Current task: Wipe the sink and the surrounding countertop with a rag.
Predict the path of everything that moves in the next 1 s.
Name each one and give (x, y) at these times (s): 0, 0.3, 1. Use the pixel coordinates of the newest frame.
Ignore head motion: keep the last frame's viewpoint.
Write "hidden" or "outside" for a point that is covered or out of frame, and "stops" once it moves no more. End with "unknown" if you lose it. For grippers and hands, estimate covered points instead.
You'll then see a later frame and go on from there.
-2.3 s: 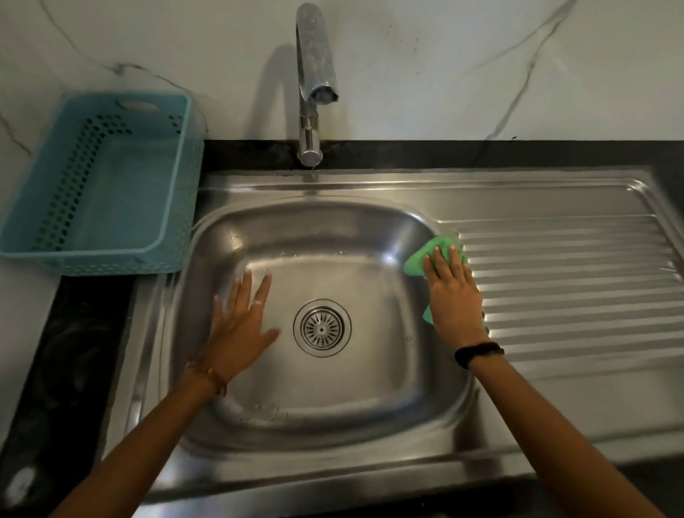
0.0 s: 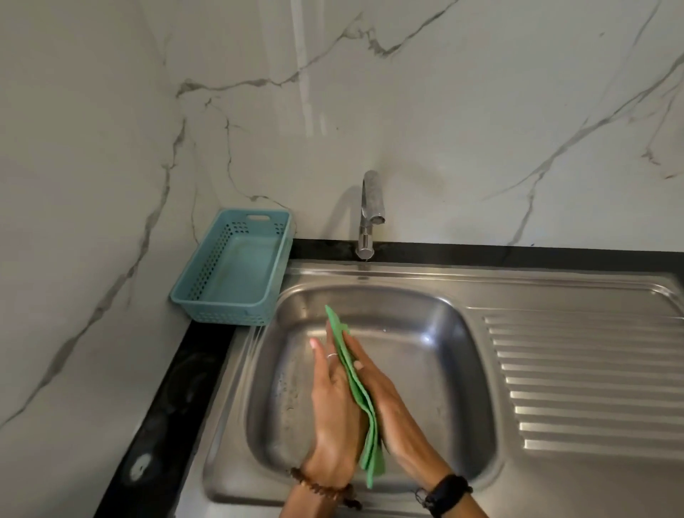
green cleaning rag: hidden (357, 397) (311, 326)

